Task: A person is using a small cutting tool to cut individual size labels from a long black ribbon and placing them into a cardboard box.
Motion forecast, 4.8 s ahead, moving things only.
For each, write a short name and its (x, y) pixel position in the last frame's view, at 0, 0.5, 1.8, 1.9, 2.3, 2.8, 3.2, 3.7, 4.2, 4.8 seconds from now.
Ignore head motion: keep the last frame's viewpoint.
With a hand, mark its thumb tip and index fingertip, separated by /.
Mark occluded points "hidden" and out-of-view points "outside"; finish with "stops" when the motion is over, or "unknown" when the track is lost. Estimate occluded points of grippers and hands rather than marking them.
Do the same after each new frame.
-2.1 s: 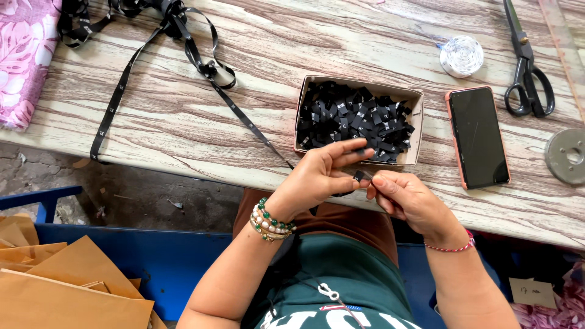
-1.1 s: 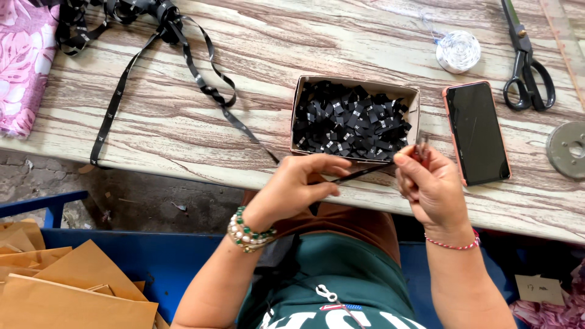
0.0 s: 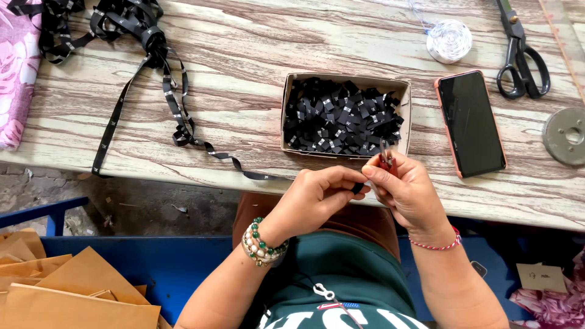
small red thread snips: (386, 157) (362, 186) (348, 191) (348, 191) (358, 187) (347, 190) (343, 189) (345, 189) (378, 161) (376, 156)
left hand: (350, 194)/(364, 177) (345, 194)/(354, 161) (344, 201)/(358, 163) (344, 202)/(358, 163) (343, 200)/(355, 160) (345, 203)/(359, 162) (344, 202)/(357, 163) (346, 201)/(358, 160) (347, 185)/(341, 119) (351, 192)/(360, 172)
right hand: (369, 168)/(369, 169) (363, 184)/(371, 207) (350, 187)/(356, 209) (350, 187)/(356, 208) (362, 182)/(373, 207) (354, 187)/(361, 206) (349, 189)/(353, 206) (349, 185)/(352, 202) (364, 170)/(360, 168) (356, 162)/(359, 165)

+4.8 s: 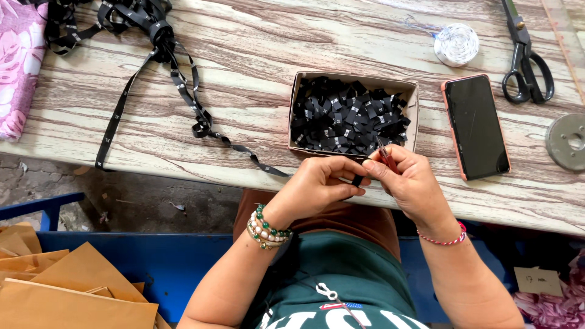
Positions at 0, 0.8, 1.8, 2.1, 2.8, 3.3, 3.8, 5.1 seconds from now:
small red thread snips: (385, 155) (355, 182) (350, 184) (350, 183) (350, 183) (367, 170) (379, 157) (348, 189)
left hand: (358, 191)/(368, 171) (349, 195)/(363, 162) (347, 197)/(363, 161) (347, 196)/(362, 161) (347, 197)/(363, 158) (340, 190)/(339, 125) (346, 195)/(351, 139) (348, 199)/(364, 168)
right hand: (365, 160)/(367, 164) (356, 171)/(378, 204) (353, 176)/(376, 206) (353, 175)/(373, 205) (356, 177)/(357, 200) (373, 169)/(363, 185) (360, 168)/(361, 171) (356, 180)/(372, 209)

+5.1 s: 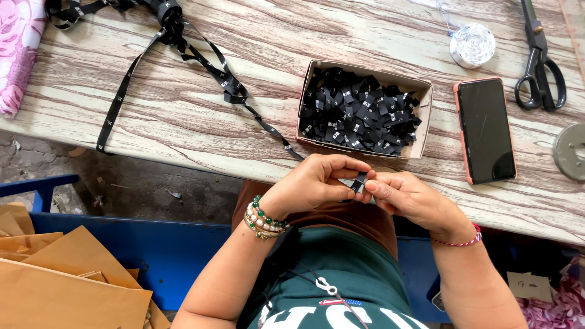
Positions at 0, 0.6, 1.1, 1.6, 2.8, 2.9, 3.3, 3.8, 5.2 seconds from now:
small red thread snips: (356, 186) (378, 172) (384, 165) (376, 164) (376, 166) (385, 155) (396, 161) (366, 184) (383, 173)
left hand: (356, 196)/(374, 166) (356, 187)/(367, 145) (357, 176)/(350, 118) (332, 175)/(323, 124) (354, 186)/(349, 133) (355, 188)/(354, 141) (356, 193)/(370, 164) (356, 200)/(372, 164) (354, 177)/(357, 107)
right hand: (365, 177)/(379, 208) (385, 169)/(375, 187) (380, 174)/(371, 175) (354, 166)/(363, 157) (353, 171)/(356, 172) (362, 164)/(364, 165) (389, 166)/(382, 168) (369, 173)/(381, 208) (390, 168)/(379, 183)

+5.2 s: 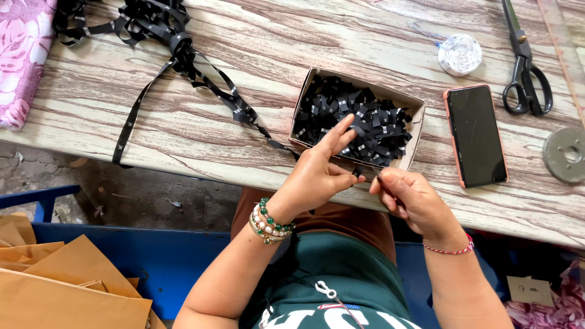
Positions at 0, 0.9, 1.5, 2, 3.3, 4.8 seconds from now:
small red thread snips: (378, 178) (393, 165) (358, 187) (354, 195) (400, 158) (369, 172)
long black label ribbon: (182, 48) (194, 63) (189, 61) (190, 68) (128, 15) (167, 47)
left hand: (349, 182)/(351, 115) (354, 196)/(366, 169) (349, 200)/(366, 166) (348, 204)/(368, 171) (362, 184)/(390, 131) (355, 180)/(366, 139)
right hand: (384, 173)/(374, 188) (386, 171)/(380, 177) (364, 180)/(380, 213) (360, 187)/(366, 213) (388, 169)/(375, 163) (376, 157)/(382, 196)

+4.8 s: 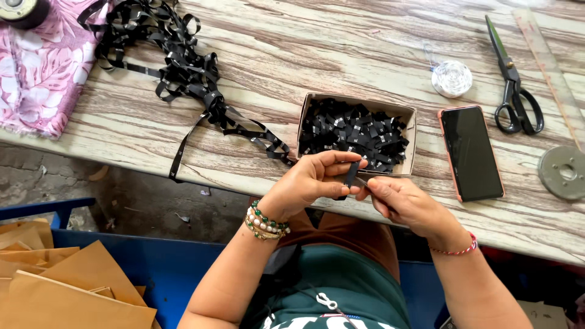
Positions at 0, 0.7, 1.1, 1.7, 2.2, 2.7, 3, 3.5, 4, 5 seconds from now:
small red thread snips: (363, 183) (351, 184) (349, 185) (387, 168) (385, 171) (393, 163) (373, 192) (360, 186) (356, 190) (354, 190)
long black label ribbon: (192, 75) (195, 80) (193, 75) (193, 70) (197, 70) (202, 80) (203, 83) stops
left hand: (350, 189)/(360, 153) (346, 196)/(360, 161) (348, 199)/(364, 163) (348, 183)/(357, 128) (352, 181)/(373, 128) (357, 195)/(369, 172) (352, 197)/(363, 167) stops
right hand: (368, 169)/(375, 205) (354, 175)/(373, 208) (356, 181)/(361, 207) (390, 169)/(381, 182) (367, 177)/(368, 174) (375, 167)/(375, 170) (377, 187)/(371, 205) (362, 178)/(375, 214) (360, 183)/(376, 214) (359, 186)/(361, 209)

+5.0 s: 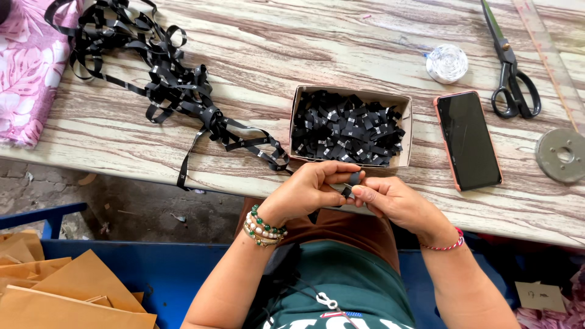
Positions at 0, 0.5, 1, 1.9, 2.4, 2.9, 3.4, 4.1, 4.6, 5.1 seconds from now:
small red thread snips: (349, 189) (367, 176) (378, 169) (447, 201) (498, 225) (469, 213) (448, 187) (430, 190) (377, 159) (384, 167)
long black label ribbon: (183, 87) (183, 87) (168, 87) (113, 70) (220, 58) (146, 22) (115, 9) outside (160, 31) (160, 34)
left hand: (346, 202)/(361, 167) (343, 179)/(355, 139) (345, 189)/(374, 154) (151, 104)/(133, 78) unknown
right hand: (355, 185)/(357, 208) (375, 176)/(365, 191) (362, 181)/(361, 177) unknown

